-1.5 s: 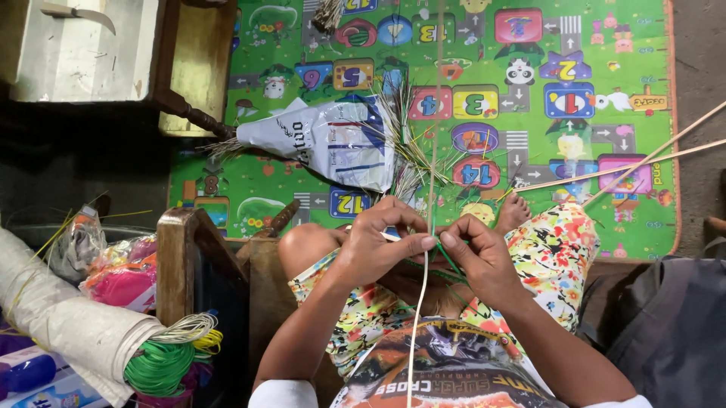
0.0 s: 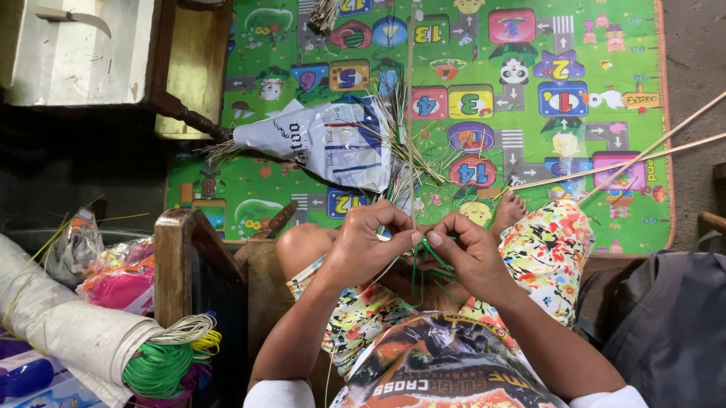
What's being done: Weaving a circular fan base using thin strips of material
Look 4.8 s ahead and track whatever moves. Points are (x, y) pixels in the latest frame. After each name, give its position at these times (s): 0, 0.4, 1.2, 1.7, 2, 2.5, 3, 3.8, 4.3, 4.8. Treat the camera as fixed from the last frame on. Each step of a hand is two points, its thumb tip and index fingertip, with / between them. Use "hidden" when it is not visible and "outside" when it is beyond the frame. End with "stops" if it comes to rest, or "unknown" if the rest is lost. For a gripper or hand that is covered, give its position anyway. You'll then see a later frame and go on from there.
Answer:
left hand: (422, 233)/(415, 233) (420, 234)/(410, 234) (418, 231)/(410, 233) (418, 230)/(409, 232) (418, 232)/(410, 233) (418, 231)/(411, 232) (419, 231)/(412, 233) (422, 234)/(407, 239) (413, 222)/(397, 239) (412, 224)/(398, 242)
right hand: (430, 236)/(432, 243) (446, 219)/(450, 226) (470, 218)/(483, 221) (443, 235)/(460, 231) (445, 246)/(450, 250) (436, 253)/(428, 255) (439, 236)/(426, 236) (424, 164)/(427, 157) (433, 259)/(429, 243) (432, 251)/(434, 253)

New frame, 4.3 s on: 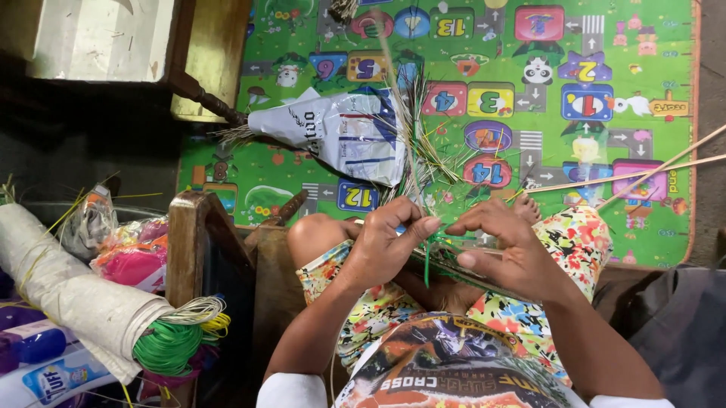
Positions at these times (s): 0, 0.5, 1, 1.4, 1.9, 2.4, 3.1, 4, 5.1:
round woven fan with loose strips: (442, 261) (448, 264) (449, 263) (454, 267) (456, 263) (452, 261) (445, 264) (442, 266) (428, 262)
left hand: (437, 218)/(419, 235) (436, 220)/(419, 238) (435, 219)/(417, 241) (443, 239)/(429, 246) (438, 238)/(440, 235) (439, 236)/(437, 235) (460, 230)/(444, 242) (427, 247)/(438, 216) (462, 328)/(477, 328)
right hand: (454, 257)/(450, 240) (454, 248)/(455, 251) (481, 204)/(481, 207) (568, 209)/(579, 207) (603, 344)/(561, 367) (492, 238)/(492, 216) (464, 241)/(463, 256) (463, 231)/(462, 246) (448, 232)/(471, 233)

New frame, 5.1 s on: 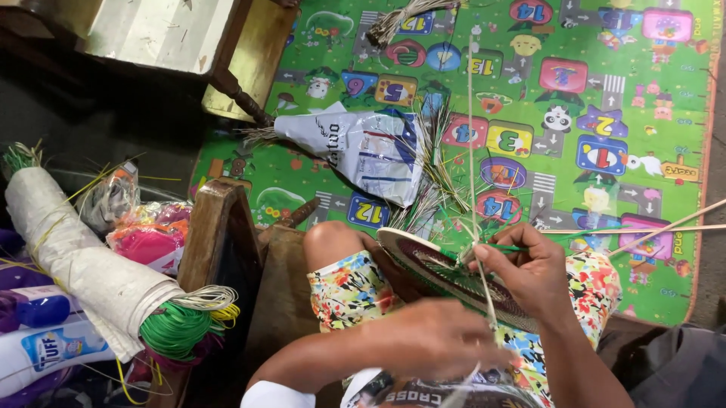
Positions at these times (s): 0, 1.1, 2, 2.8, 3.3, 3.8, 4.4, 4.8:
round woven fan with loose strips: (454, 278) (458, 278) (460, 278) (470, 283) (462, 269) (460, 268) (468, 269) (469, 261)
left hand: (482, 347)/(499, 347) (486, 246)/(477, 251) (479, 248)/(460, 253) (464, 231)/(446, 239) (468, 209)/(455, 214) (469, 204)/(456, 211) (469, 202)/(451, 210) (462, 185)/(453, 194)
right hand: (478, 251)/(500, 256) (474, 260)/(489, 261) (488, 254)/(480, 259) (632, 226)/(646, 226) (476, 217)/(478, 211) (484, 208)/(487, 209) (622, 198)/(623, 201) (662, 189)/(671, 199)

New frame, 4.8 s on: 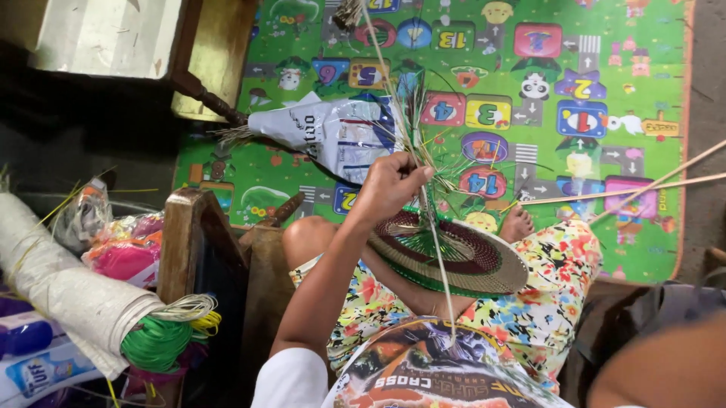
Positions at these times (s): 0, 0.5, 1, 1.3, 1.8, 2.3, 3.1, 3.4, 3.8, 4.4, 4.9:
left hand: (428, 173)/(421, 182) (426, 167)/(421, 174) (426, 167)/(418, 176) (428, 169)/(421, 176) (428, 170)/(415, 177) (431, 167)/(418, 175) (422, 159)/(417, 165) (418, 161)/(412, 168) (424, 157)/(418, 165) (418, 160)/(404, 170) (417, 162)/(411, 170)
right hand: (631, 156)/(641, 166) (647, 136)/(695, 137) (682, 165)/outside (611, 220)/(695, 214) (525, 245)/(548, 231) (541, 289)/(556, 307) (530, 232)/(533, 233) (496, 233)/(509, 225) (528, 238)/(559, 220) (634, 181)/(630, 202) (575, 187)/(575, 190)

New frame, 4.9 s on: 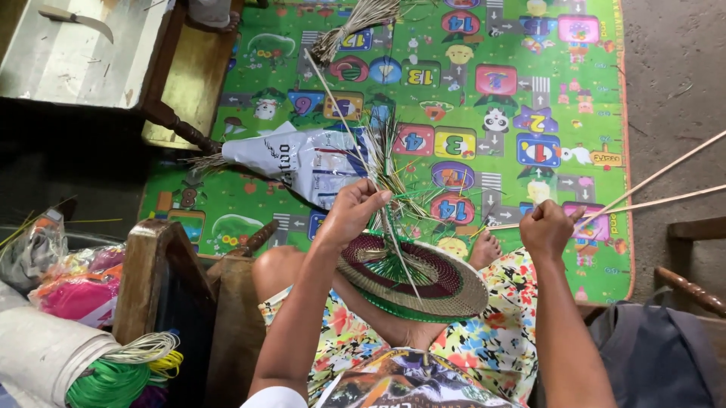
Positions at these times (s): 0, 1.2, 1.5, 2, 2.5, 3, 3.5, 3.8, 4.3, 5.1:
right hand: (537, 214)/(536, 217) (555, 201)/(552, 217) (650, 198)/(637, 215) (654, 202)/(692, 185) (639, 202)/(674, 189) (613, 205)/(631, 199) (515, 260)/(516, 265) (507, 268)/(507, 277) (694, 254)/outside (497, 263)/(510, 254)

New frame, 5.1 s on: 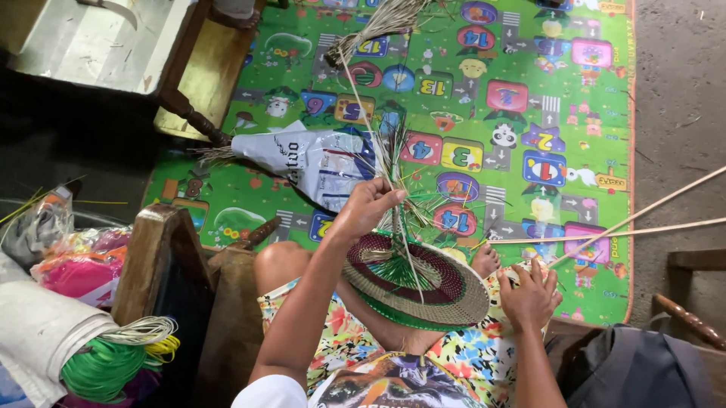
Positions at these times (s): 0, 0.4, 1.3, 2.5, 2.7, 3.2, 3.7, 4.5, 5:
round woven fan with loose strips: (411, 278) (405, 276) (450, 245) (446, 291) (446, 292) (445, 293) stops
left hand: (404, 193)/(398, 200) (403, 197)/(396, 199) (408, 228)/(411, 218) (466, 228)/(460, 228) (475, 236)/(459, 227) (462, 230)/(458, 231) (467, 250)/(460, 243) (474, 253)/(477, 240) (499, 245)/(497, 242)
right hand: (499, 275)/(513, 268) (468, 240)/(468, 230) (491, 203)/(487, 178) (465, 247)/(454, 230) (467, 258)/(458, 240) (472, 253)/(464, 238) (465, 255)/(460, 251) (465, 256)/(456, 240) (473, 257)/(461, 253)

